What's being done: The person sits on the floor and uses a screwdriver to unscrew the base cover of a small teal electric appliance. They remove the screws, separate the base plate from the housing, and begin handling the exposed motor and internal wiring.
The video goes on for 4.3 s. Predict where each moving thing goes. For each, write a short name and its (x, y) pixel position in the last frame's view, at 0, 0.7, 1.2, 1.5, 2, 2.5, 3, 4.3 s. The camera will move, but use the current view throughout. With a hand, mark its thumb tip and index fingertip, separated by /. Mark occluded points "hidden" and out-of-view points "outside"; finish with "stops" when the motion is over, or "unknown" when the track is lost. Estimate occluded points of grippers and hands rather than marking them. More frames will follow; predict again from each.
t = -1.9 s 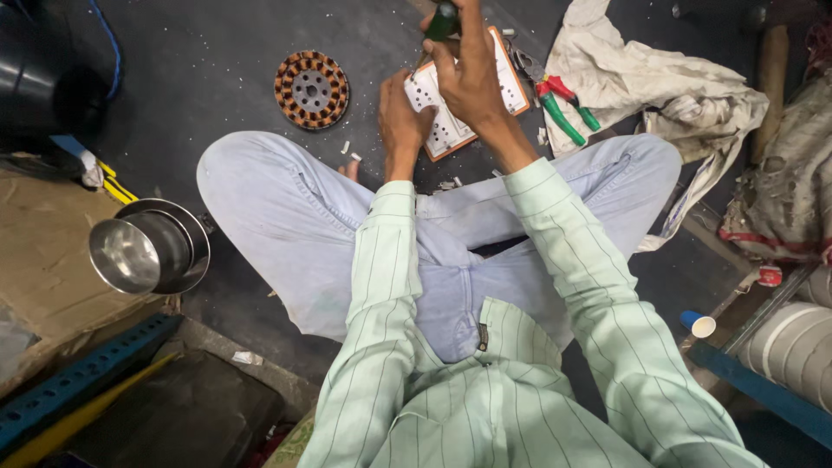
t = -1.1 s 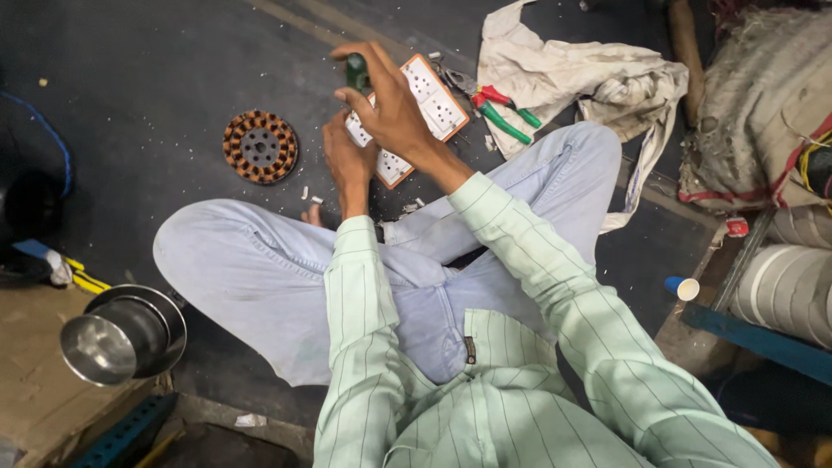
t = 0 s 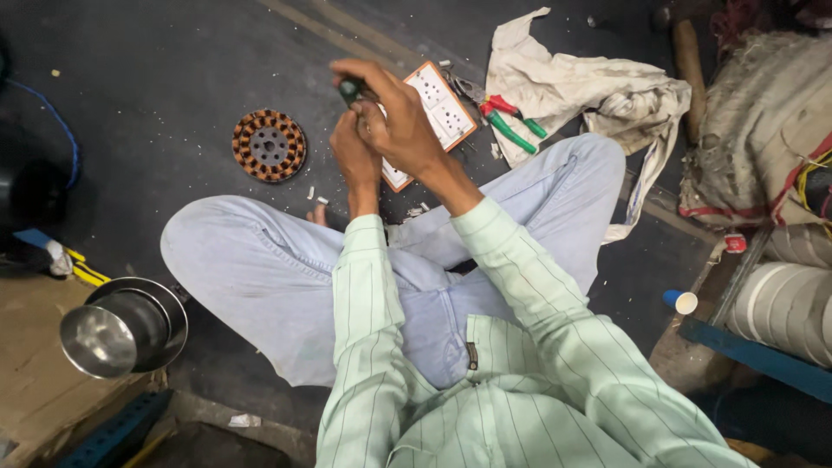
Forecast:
green-handled screwdriver: (352, 91) (355, 86) (365, 85) (353, 90) (478, 46) (471, 47) (463, 44) (460, 40)
left hand: (371, 112)/(366, 113) (365, 114)/(365, 110) (363, 118)/(366, 113) (369, 115)/(366, 112) (425, 114)/(432, 70) (423, 119)/(432, 73) (420, 126)/(431, 77) (424, 127)/(429, 79)
right hand: (367, 108)/(339, 62) (358, 104)/(347, 56) (358, 107)/(351, 61) (348, 103)/(345, 65) (475, 52)/outside (466, 48)/(484, 3) (458, 47)/(467, 11) (452, 41)/(462, 14)

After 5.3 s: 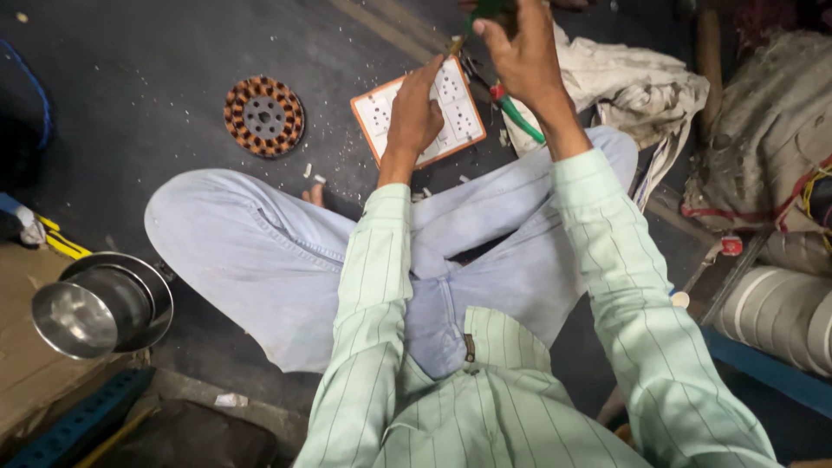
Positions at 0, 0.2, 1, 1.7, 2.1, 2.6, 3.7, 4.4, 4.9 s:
green-handled screwdriver: (473, 21) (470, 23) (491, 42) (507, 56) (484, 58) (502, 76) (523, 128) (493, 126) (497, 133)
left hand: (427, 106)/(439, 57) (427, 106)/(436, 56) (448, 110)/(424, 73) (452, 112)/(428, 73) (450, 113)/(425, 74) (449, 114)/(446, 77) (452, 139)/(475, 131) (480, 146)/(476, 131) (475, 143)/(478, 132)
right hand: (480, 22)/outside (459, 22)/(485, 1) unknown

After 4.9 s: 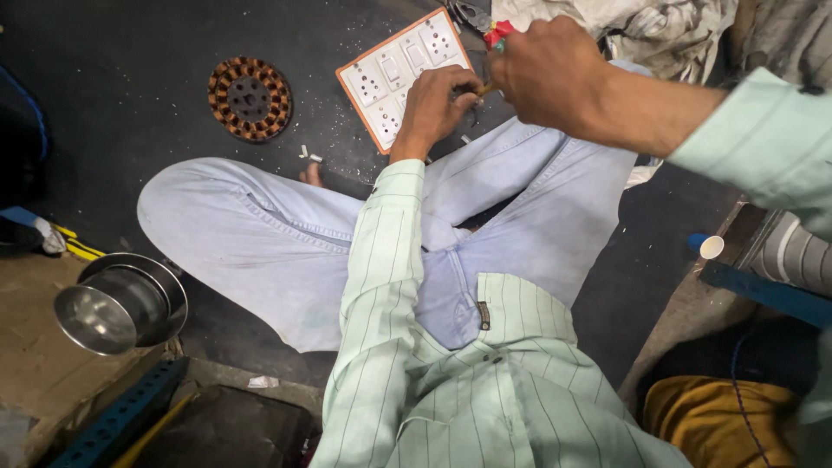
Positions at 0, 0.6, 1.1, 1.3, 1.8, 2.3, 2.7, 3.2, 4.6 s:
green-handled screwdriver: (497, 85) (492, 87) (503, 85) (487, 86) (498, 83) (488, 82) (494, 81) (491, 71) (448, 91)
white and orange switchboard: (410, 81) (410, 79) (412, 79) (412, 79) (412, 78) (411, 78) (412, 75) (419, 70) (422, 57)
left hand: (476, 100)/(478, 88) (477, 98)/(480, 86) (482, 100)/(486, 86) (480, 95)/(485, 82) (481, 94)/(488, 83) (477, 95)/(485, 82) (432, 71)/(440, 52) (407, 118)/(360, 84) (416, 108)/(422, 93)
right hand: (512, 87)/(515, 72) (508, 82)/(504, 70) (516, 78)/(530, 63) (519, 91)/(512, 72) (512, 83)/(517, 59) (504, 78)/(513, 57) (519, 82)/(528, 77) (515, 79)/(518, 65) (466, 97)/(475, 83)

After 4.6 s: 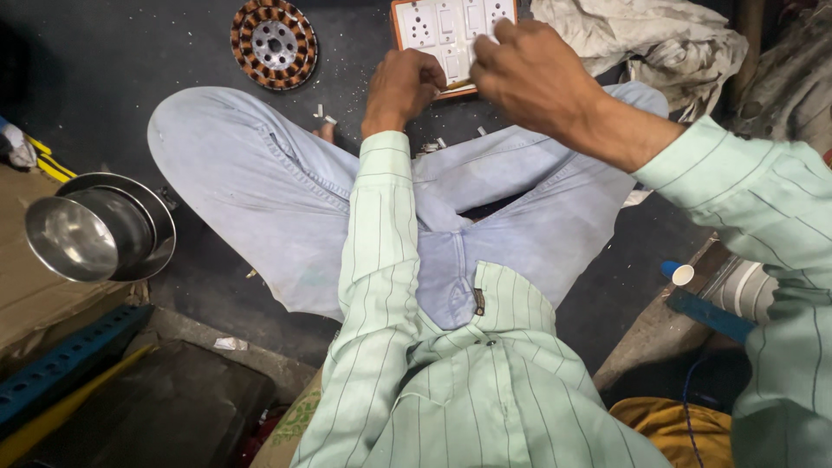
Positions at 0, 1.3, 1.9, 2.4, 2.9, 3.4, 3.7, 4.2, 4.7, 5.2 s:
green-handled screwdriver: (473, 81) (465, 90) (438, 85) (434, 93) (437, 91) (576, 50) (515, 45) (481, 69) (502, 66) (505, 65)
white and orange switchboard: (455, 42) (454, 38) (441, 40) (438, 59) (441, 52) (450, 45) (448, 45) (344, 27) (54, 4) (70, 62)
left hand: (434, 94)/(442, 80) (445, 102)/(444, 86) (421, 95)/(428, 84) (359, 40)/(354, 5) (429, 40)/(374, 15) (436, 48)/(389, 10) (422, 51)/(381, 9) (302, 32)/outside (26, 36)/(54, 63) outside
right hand: (489, 91)/(501, 79) (479, 95)/(495, 88) (458, 97)/(463, 90) (457, 101)/(465, 90) (455, 93)/(466, 89) (549, 54)/(556, 43) (502, 27)/(510, 23) (474, 72)/(466, 73) (489, 64)/(484, 70) (493, 64)/(487, 69)

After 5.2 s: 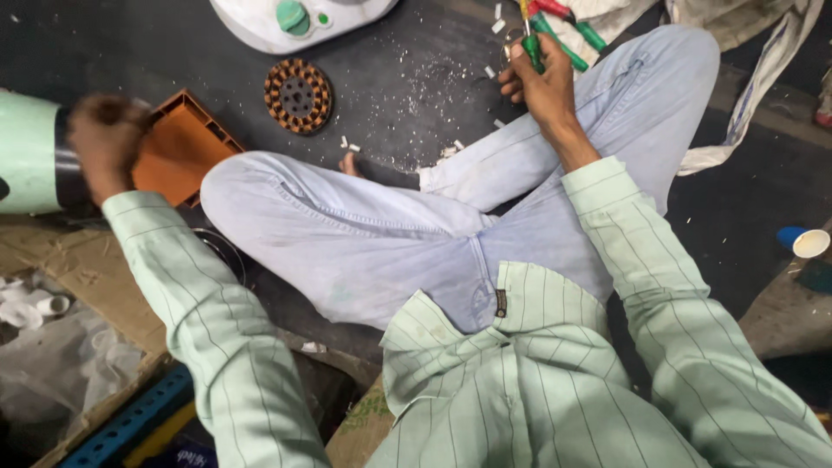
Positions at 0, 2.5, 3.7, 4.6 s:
green-handled screwdriver: (530, 42) hidden outside (551, 41)
white and orange switchboard: (179, 151) (220, 143) stops
teal and white appliance base: (304, 18) (503, 1) (466, 90) (484, 103)
right hand: (515, 46)/(513, 51) (560, 26)/(557, 1) outside (582, 37)/outside

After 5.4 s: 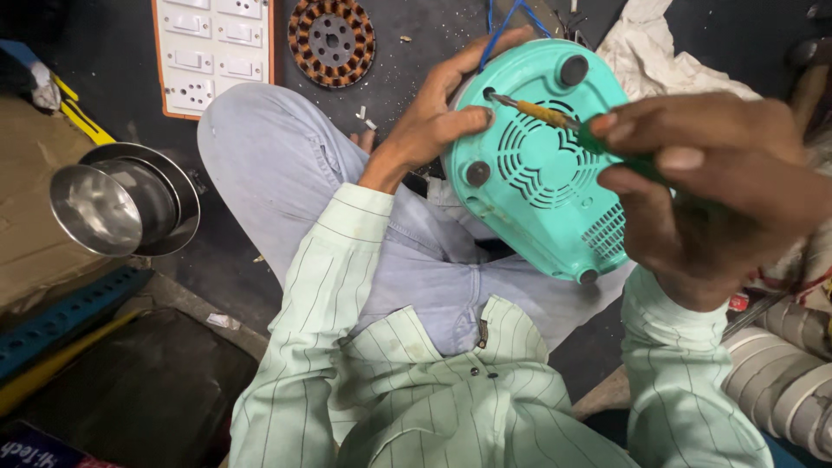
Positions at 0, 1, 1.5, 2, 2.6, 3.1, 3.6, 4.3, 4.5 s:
green-handled screwdriver: (593, 135) (514, 46) (486, 14) outside outside outside outside (627, 65) (557, 178)
teal and white appliance base: (559, 159) (552, 144) (544, 142) (547, 133) (555, 130) (551, 128) (553, 128) (547, 129) (545, 126)
left hand: (483, 123)/(515, 39) (466, 77)/(463, 39) (456, 64)/(447, 12) (427, 43)/(445, 30) (447, 40)/(443, 11) (449, 37)/(443, 17) (444, 30)/(445, 7) (424, 31)/outside (432, 36)/outside

